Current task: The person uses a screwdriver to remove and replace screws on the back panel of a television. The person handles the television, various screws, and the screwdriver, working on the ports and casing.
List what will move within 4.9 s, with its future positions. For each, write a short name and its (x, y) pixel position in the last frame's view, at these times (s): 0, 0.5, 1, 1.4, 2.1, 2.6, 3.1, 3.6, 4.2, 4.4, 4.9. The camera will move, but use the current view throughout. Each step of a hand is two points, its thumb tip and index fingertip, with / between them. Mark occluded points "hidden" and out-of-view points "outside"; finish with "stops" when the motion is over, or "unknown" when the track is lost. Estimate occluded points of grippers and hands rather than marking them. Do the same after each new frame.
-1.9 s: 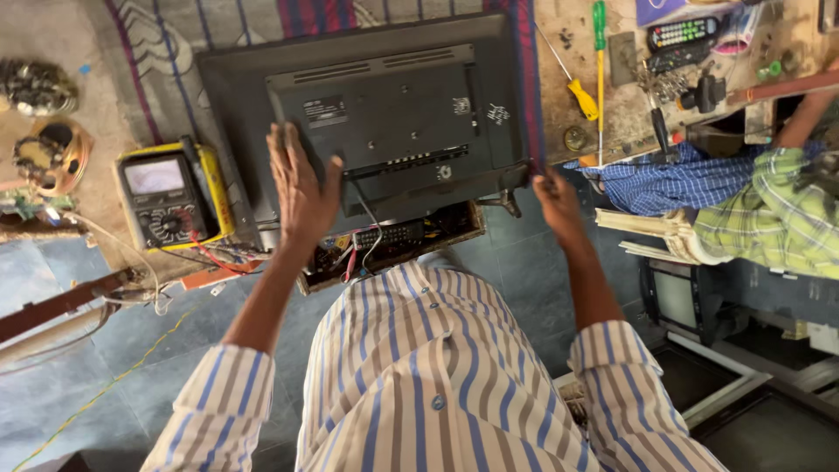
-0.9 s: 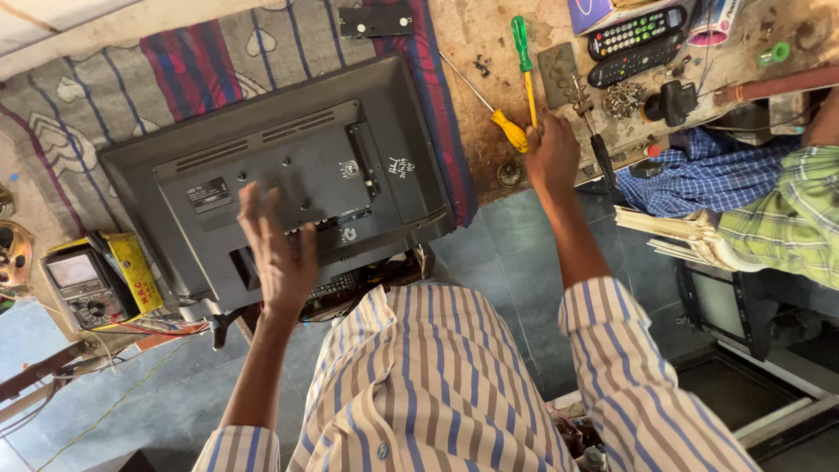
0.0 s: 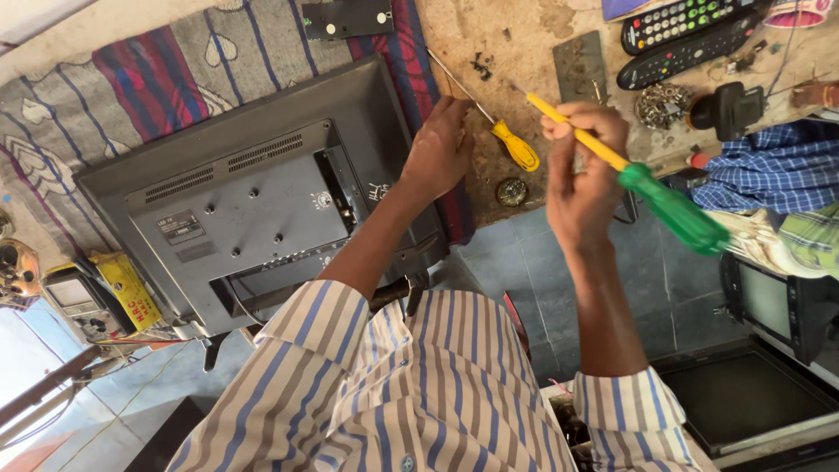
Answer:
green-handled screwdriver with yellow shaft: (613, 160) (586, 150) (604, 172) (605, 144) (588, 132) (586, 171) (552, 235) (465, 284) (385, 322) (368, 326) (370, 341)
small dark screw: hidden hidden hidden hidden hidden hidden (422, 166) (326, 220) (264, 262) (279, 259) (281, 281)
left hand: (467, 136)/(471, 104) (466, 117)/(473, 112) (475, 105)/(486, 104) (446, 126)/(457, 121) (439, 131)/(451, 131) (441, 123)/(461, 128) (427, 157)/(441, 160) (355, 230)/(367, 215) (309, 254)/(321, 249) (302, 261)/(312, 250) (297, 267)/(307, 278)
right hand: (562, 125)/(570, 125) (544, 121)/(551, 116) (548, 150)/(562, 145) (567, 122)/(574, 122) (544, 110)/(552, 111) (534, 148)/(546, 145) (497, 215)/(512, 208) (417, 262)/(429, 251) (346, 301)/(347, 286) (332, 305)/(331, 292) (337, 325)/(342, 309)

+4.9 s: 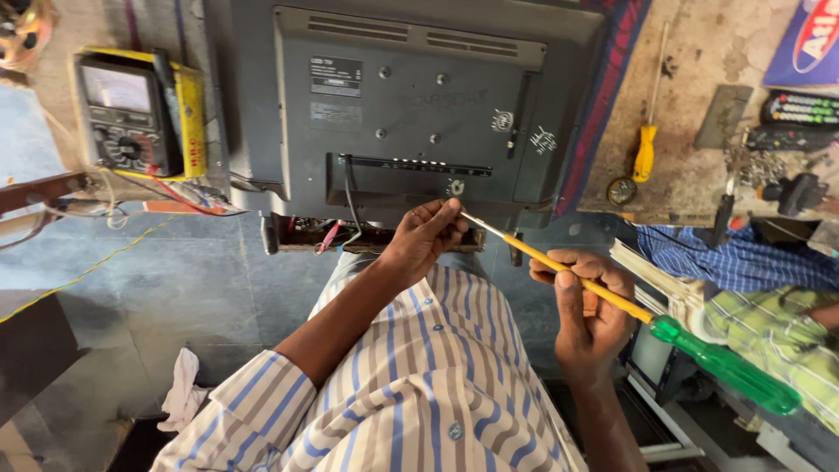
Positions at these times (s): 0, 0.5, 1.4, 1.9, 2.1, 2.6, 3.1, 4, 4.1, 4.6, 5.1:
green-handled screwdriver with yellow shaft: (621, 303) (661, 346) (646, 308) (641, 293) (654, 275) (671, 268) (674, 281) (688, 273) (690, 280) (709, 263) (695, 275)
small dark screw: (460, 211) (533, 233) (561, 216) hidden hidden hidden hidden hidden hidden hidden hidden
left hand: (452, 203)/(455, 218) (499, 209)/(511, 236) (511, 219)/(510, 247) (501, 236)/(504, 250) (491, 238)/(492, 251) (470, 245)/(473, 255) (465, 245)/(466, 254) (463, 243)/(464, 254) (463, 242)/(465, 253) (454, 251)/(463, 249) (452, 245)/(462, 244)
right hand: (565, 276)/(582, 263) (611, 310)/(627, 301) (605, 273)/(615, 270) (600, 260)/(608, 257) (605, 249)/(608, 243) (610, 235)/(628, 238) (611, 239)/(629, 238) (632, 226)/(647, 223) (623, 237)/(636, 218) (622, 226)/(633, 211) (623, 248)/(637, 224)

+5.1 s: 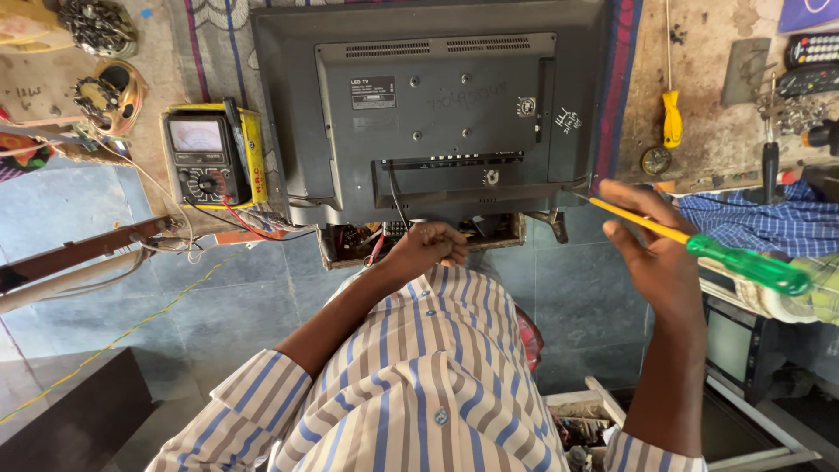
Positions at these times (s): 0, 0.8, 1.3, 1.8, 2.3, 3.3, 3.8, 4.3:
green-handled screwdriver with yellow shaft: (679, 237) (676, 227) (680, 222) (673, 223) (714, 231) (694, 168) (682, 179) (690, 162)
small dark screw: hidden hidden hidden hidden (501, 168) (503, 139) (508, 125) (509, 120)
left hand: (453, 243)/(463, 243) (452, 243)/(468, 240) (451, 233)/(468, 238) (463, 233)/(471, 231) (485, 172)/(495, 171) (495, 134)/(498, 151) (495, 124)/(505, 134) (499, 124)/(511, 136)
right hand: (607, 221)/(617, 196) (609, 200)/(615, 180) (617, 198)/(622, 185) (614, 195)/(622, 188) (641, 197)/(654, 191) (627, 149)/(639, 144) (612, 155)/(630, 143) (628, 138)/(644, 133)

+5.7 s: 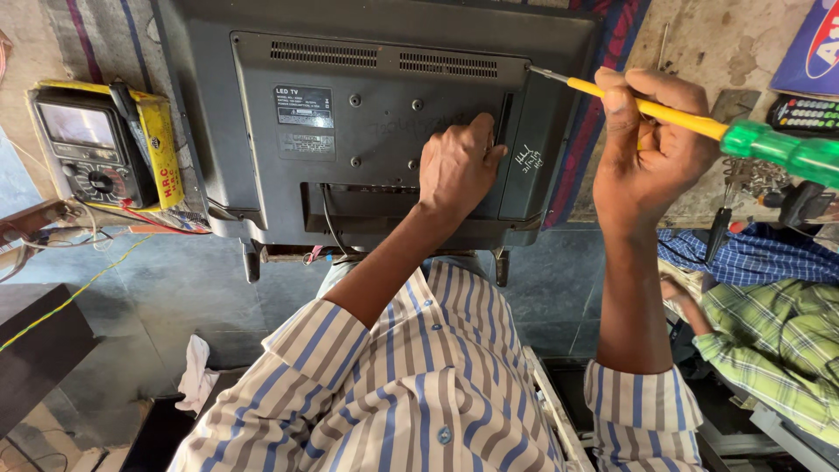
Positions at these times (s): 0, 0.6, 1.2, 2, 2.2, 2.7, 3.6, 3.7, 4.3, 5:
green-handled screwdriver with yellow shaft: (695, 123) (687, 105) (683, 105) (690, 65) (683, 58) (672, 23) (669, 18) (669, 14) (382, 193) (312, 226)
small dark screw: (530, 68) (529, 66) (525, 67) (514, 58) (515, 54) (516, 49) (575, 36) (584, 30) hidden hidden
small dark screw: hidden hidden hidden hidden hidden hidden hidden hidden (283, 187) (252, 184)
left hand: (503, 149)/(484, 143) (505, 148)/(485, 144) (505, 148)/(485, 142) (423, 182)/(420, 172) (372, 194)/(389, 184) (363, 202)/(375, 195) (316, 198)/(328, 188) (323, 200)/(335, 194) (295, 178)/(314, 185) (279, 170)/(292, 169)
right hand: (618, 91)/(639, 78) (592, 64)/(618, 68) (576, 63)/(606, 61) (567, 48)/(598, 42) (568, 53)/(581, 37) (578, 15)/(593, 14) (686, 16)/(680, 7) (691, 7)/(684, 12) (331, 190)/(363, 176) (252, 206)/(284, 192)

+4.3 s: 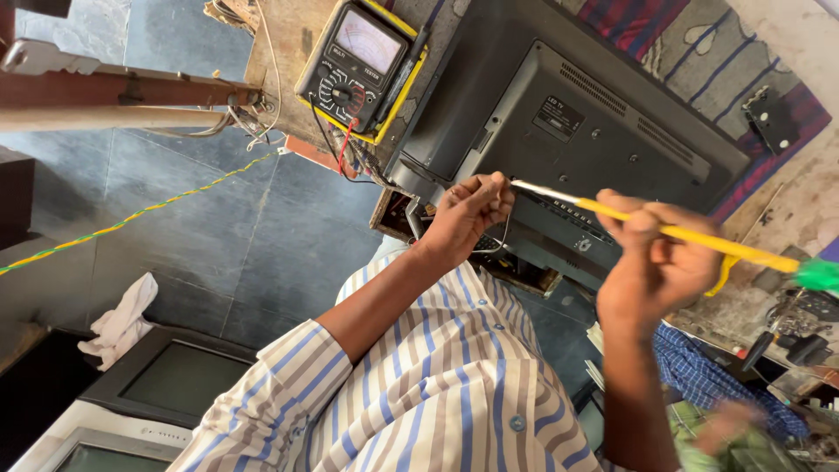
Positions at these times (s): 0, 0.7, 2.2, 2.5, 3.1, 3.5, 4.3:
green-handled screwdriver with yellow shaft: (701, 239) (674, 244) (566, 175) (563, 165) (557, 137) (583, 134) (604, 126)
small dark screw: (510, 182) (498, 169) hidden hidden hidden (492, 146) (510, 138)
left hand: (494, 175)/(502, 188) (486, 162)/(496, 167) (519, 141)/(532, 132) (533, 150)/(531, 125) (529, 127)/(528, 120) (489, 180)/(489, 118) (489, 196)/(492, 135)
right hand: (640, 215)/(655, 215) (592, 201)/(609, 200) (585, 220)/(677, 159) (579, 171)/(647, 163) (555, 171)/(626, 130) (610, 152)/(665, 83) (605, 110)/(685, 81)

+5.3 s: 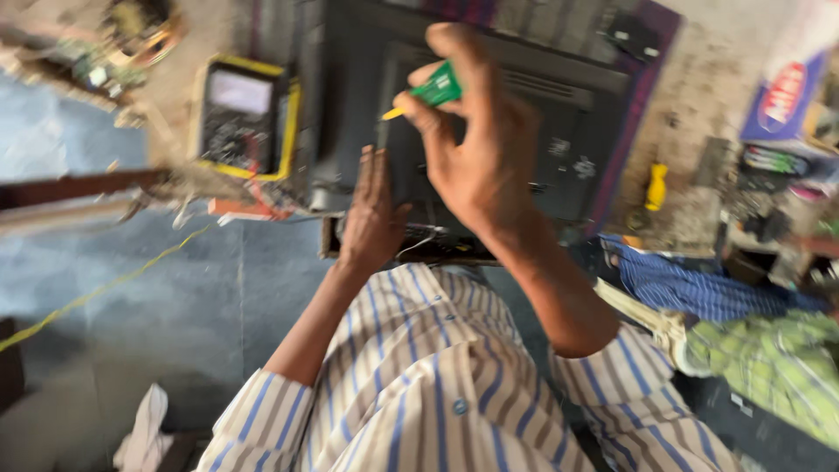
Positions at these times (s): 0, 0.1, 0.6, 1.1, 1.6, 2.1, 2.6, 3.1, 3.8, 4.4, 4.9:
green-handled screwdriver with yellow shaft: (417, 97) (467, 105) (814, 168) (810, 170) (829, 173) outside outside (809, 243) (768, 221) (663, 249) (565, 248)
small dark screw: hidden hidden hidden hidden hidden (776, 120) (685, 150) (645, 153) (594, 138) (488, 200) (403, 221)
left hand: (405, 210)/(379, 153) (401, 204)/(377, 150) (480, 185)/(491, 137) (592, 212)/(603, 187) (607, 215)/(615, 195) (603, 216)/(603, 204) (632, 148)/(635, 147) (588, 149)/(592, 146) (562, 144)/(570, 137) (488, 213)/(495, 211) (395, 212)/(407, 219)
right hand: (405, 100)/(441, 40) (468, 103)/(528, 48) outside (823, 177)/outside outside outside outside outside (834, 247)/(829, 240) (741, 245)/(743, 236) (621, 243)/(633, 230)

